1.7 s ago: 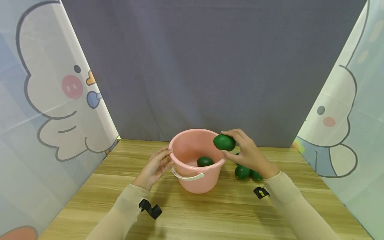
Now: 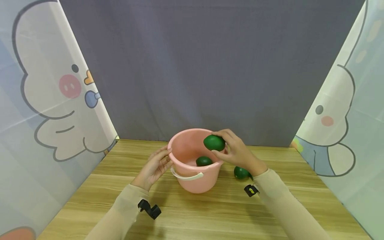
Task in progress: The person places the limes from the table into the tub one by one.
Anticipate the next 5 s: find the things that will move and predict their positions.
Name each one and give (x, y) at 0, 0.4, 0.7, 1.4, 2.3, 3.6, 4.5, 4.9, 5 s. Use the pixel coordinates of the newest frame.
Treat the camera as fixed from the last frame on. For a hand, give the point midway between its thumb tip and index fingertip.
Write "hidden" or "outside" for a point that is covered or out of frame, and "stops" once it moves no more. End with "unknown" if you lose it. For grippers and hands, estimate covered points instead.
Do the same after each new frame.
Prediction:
green lime: (214, 143) (212, 143) (212, 143) hidden (189, 161) stops
right hand: (213, 145) (211, 145) (210, 146) (211, 147) (217, 149) (231, 149) (241, 153) stops

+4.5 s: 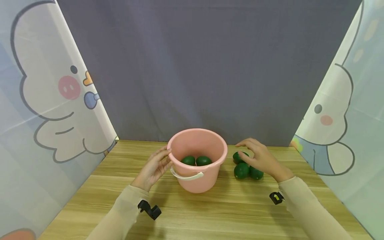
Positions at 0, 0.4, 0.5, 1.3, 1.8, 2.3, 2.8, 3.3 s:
right hand: (240, 153) (242, 153) (243, 153) (248, 159) (251, 162) (254, 165) (255, 167) (257, 170)

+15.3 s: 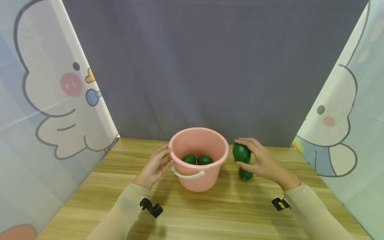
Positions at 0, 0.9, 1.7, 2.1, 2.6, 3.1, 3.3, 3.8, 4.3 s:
green lime: (241, 153) (239, 148) (237, 147) (234, 146) (233, 145) (228, 144) (226, 144) (223, 143) (216, 141)
right hand: (238, 155) (237, 151) (234, 149) (231, 149) (230, 148) (225, 147) (224, 147) (220, 146) (213, 144)

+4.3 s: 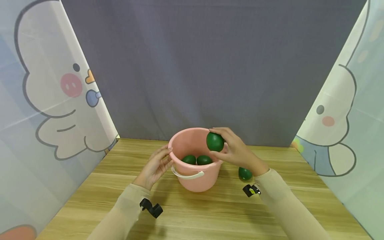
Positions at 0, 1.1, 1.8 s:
green lime: (215, 141) (210, 141) (205, 142)
right hand: (211, 144) (205, 144) (200, 143)

